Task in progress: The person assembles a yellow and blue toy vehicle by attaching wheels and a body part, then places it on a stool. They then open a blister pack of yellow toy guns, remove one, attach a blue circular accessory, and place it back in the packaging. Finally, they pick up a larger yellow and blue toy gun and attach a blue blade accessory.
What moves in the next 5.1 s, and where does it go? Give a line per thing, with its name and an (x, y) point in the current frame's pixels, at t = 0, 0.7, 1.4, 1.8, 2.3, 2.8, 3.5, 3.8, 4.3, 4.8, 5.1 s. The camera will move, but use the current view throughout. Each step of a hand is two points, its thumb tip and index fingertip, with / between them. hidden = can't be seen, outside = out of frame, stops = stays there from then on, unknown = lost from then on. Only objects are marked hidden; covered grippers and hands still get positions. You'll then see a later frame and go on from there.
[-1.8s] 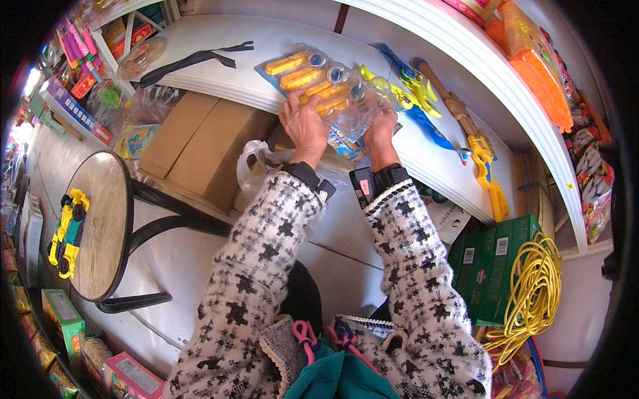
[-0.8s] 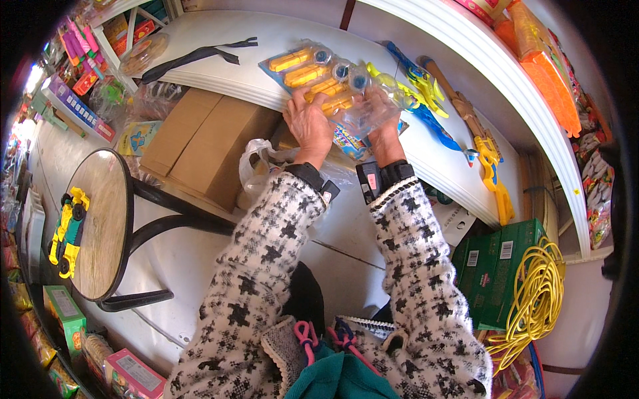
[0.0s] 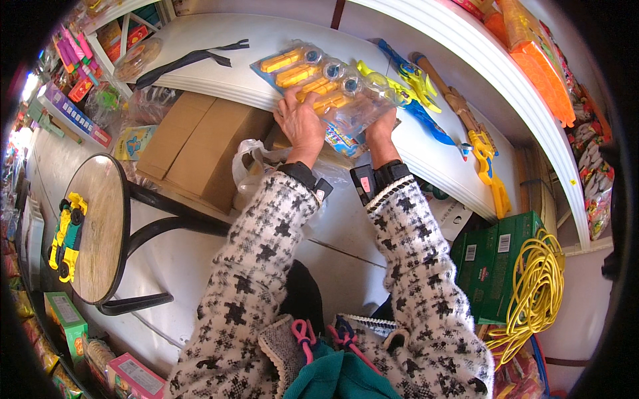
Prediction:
blister pack of yellow toys: (321, 92) (320, 94) (321, 95) (319, 92) (318, 92) (317, 92) (322, 98) (320, 126) (321, 136) stops
left hand: (329, 113)/(318, 100) (328, 111)/(317, 98) (306, 117)/(296, 94) (312, 115)/(307, 122) (316, 124)/(298, 116) (312, 123)/(299, 115) (310, 119)/(305, 116) (290, 149)/(294, 144) (286, 160)/(291, 154) (288, 160)/(295, 157) (280, 147)/(294, 150)
right hand: (360, 94)/(363, 91) (375, 89)/(373, 81) (354, 116)/(350, 113) (353, 115)/(347, 111) (352, 115)/(346, 111) (350, 116)/(348, 115) (387, 109)/(387, 97) (374, 150)/(376, 152) (350, 160)/(343, 164) stops

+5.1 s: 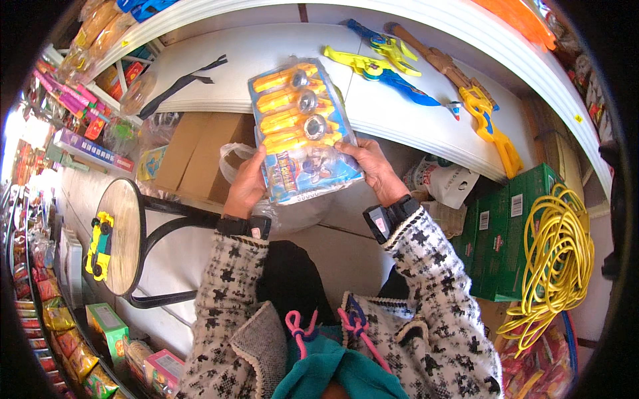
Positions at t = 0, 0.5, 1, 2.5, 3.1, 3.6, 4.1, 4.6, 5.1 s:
blister pack of yellow toys: (302, 130) (303, 130) (306, 130) (303, 130) (305, 128) (323, 111) (363, 128) (310, 141) (295, 131)
left hand: (262, 147)/(279, 147) (272, 151)/(282, 152) (260, 130)/(275, 131) (263, 144)/(281, 143) (284, 157)/(292, 150) (330, 141)/(331, 138) (257, 126)/(279, 129) (241, 173)/(246, 157) (272, 185)/(269, 165)
right hand: (336, 145)/(335, 148) (340, 142)/(337, 148) (343, 143)/(339, 144) (340, 139)/(337, 138) (347, 135)/(342, 136) (360, 153)/(356, 147) (425, 163)/(422, 157) (397, 115)/(392, 108) (342, 71)/(350, 74)

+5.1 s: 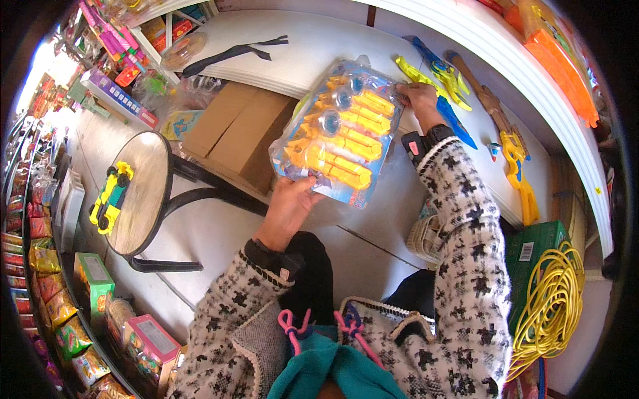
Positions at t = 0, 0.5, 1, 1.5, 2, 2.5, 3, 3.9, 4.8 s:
blister pack of yellow toys: (341, 130) (367, 120) (389, 106) (390, 106) (394, 106) stops
blue spinning top: (494, 150) (494, 150) (501, 148) (508, 146) (459, 152) (442, 157) (428, 163) (390, 149) (399, 148)
long yellow and blue toy launcher: (435, 95) (426, 79) (441, 95) stops
left hand: (312, 177)/(312, 156) (353, 171)/(351, 152) (378, 158)/(370, 141) (373, 157)/(361, 131) (381, 159)/(377, 130) (377, 151)/(373, 134) (381, 141)/(377, 135) (381, 135)/(377, 130) (384, 136)/(384, 128)
right hand: (396, 84)/(401, 88) (404, 93)/(412, 91) (483, 148)/(487, 136) (498, 147)/(502, 136) (460, 152)/(457, 142) (445, 158)/(441, 149) (423, 167)/(426, 156) (395, 159)/(400, 153) (397, 156)/(405, 151)

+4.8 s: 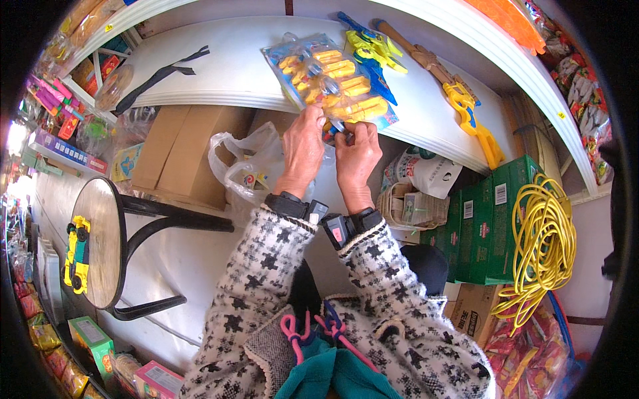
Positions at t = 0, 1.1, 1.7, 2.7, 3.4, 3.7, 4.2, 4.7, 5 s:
blue spinning top: (338, 127) (354, 112) (355, 113) (354, 115) hidden hidden hidden hidden hidden
left hand: (321, 120)/(320, 111) (328, 120)/(330, 109) (331, 121)/(332, 112) (330, 123)/(330, 111) (325, 120)/(324, 106) (330, 126)/(327, 115) (326, 119)/(324, 124) (332, 128)/(330, 122) (335, 129)/(334, 123)
right hand: (340, 136)/(348, 129) (349, 122)/(369, 110) (351, 125)/(366, 112) (341, 124)/(366, 114) (355, 121)/(363, 110) (352, 119)/(363, 113) (373, 120)/(373, 117) (353, 124)/(356, 129) (359, 120)/(360, 126)

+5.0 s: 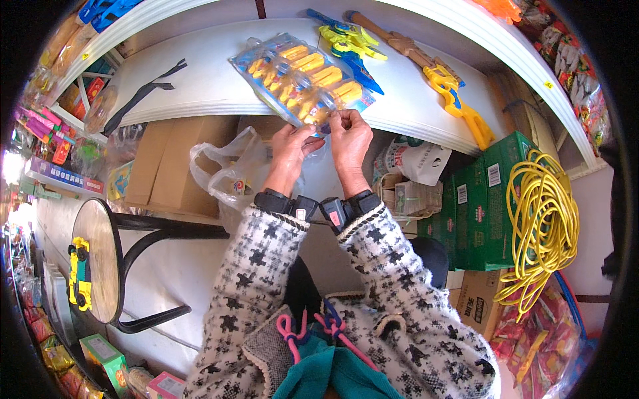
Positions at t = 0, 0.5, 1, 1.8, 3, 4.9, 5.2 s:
blister pack of yellow toys: (302, 81) (299, 81) (296, 82) (294, 82) (290, 92) (282, 157) (296, 155)
long yellow and blue toy launcher: (346, 55) (346, 55) (346, 55) (346, 55) (350, 53) (370, 58) (367, 59)
left hand: (312, 126)/(311, 120) (313, 125)/(312, 124) (313, 127)/(312, 127) (313, 126)/(313, 126) (256, 130)/(259, 128) (233, 167)/(244, 153) (233, 171)/(242, 154)
right hand: (335, 113)/(337, 120) (343, 112)/(347, 105) (335, 112)/(334, 98) (332, 115)/(333, 96) (394, 89)/(398, 77) (338, 133)/(320, 127) (386, 81)/(398, 68)

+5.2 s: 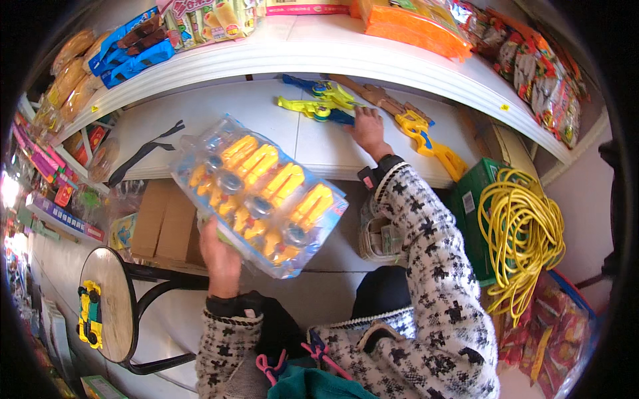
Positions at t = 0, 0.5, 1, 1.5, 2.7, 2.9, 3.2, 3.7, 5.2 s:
blister pack of yellow toys: (260, 196) (275, 169) (278, 173) (267, 181) (241, 156) (241, 145) (247, 140) stops
long yellow and blue toy launcher: (324, 112) (319, 95) (334, 94) (400, 116) (342, 125) (339, 121) (294, 140) (252, 189) (297, 180)
small yellow curved blade piece: hidden hidden hidden (345, 99) (345, 99) (345, 99) (345, 99) hidden (333, 124)
left hand: (211, 214)/(220, 201) (218, 213)/(227, 200) (220, 212)/(231, 201) (223, 212)/(232, 201) (208, 182)/(212, 175) (207, 171)/(210, 167) (216, 188)/(207, 184) (221, 193)/(235, 176) (317, 192)/(293, 153)
right hand: (344, 129)/(353, 115) (335, 102)/(338, 96) (362, 114)/(369, 110) (402, 135)/(406, 121) (366, 148)/(378, 137) (360, 149)/(373, 138) (320, 173)/(337, 165) (331, 116)/(329, 107) (336, 125)/(339, 122)

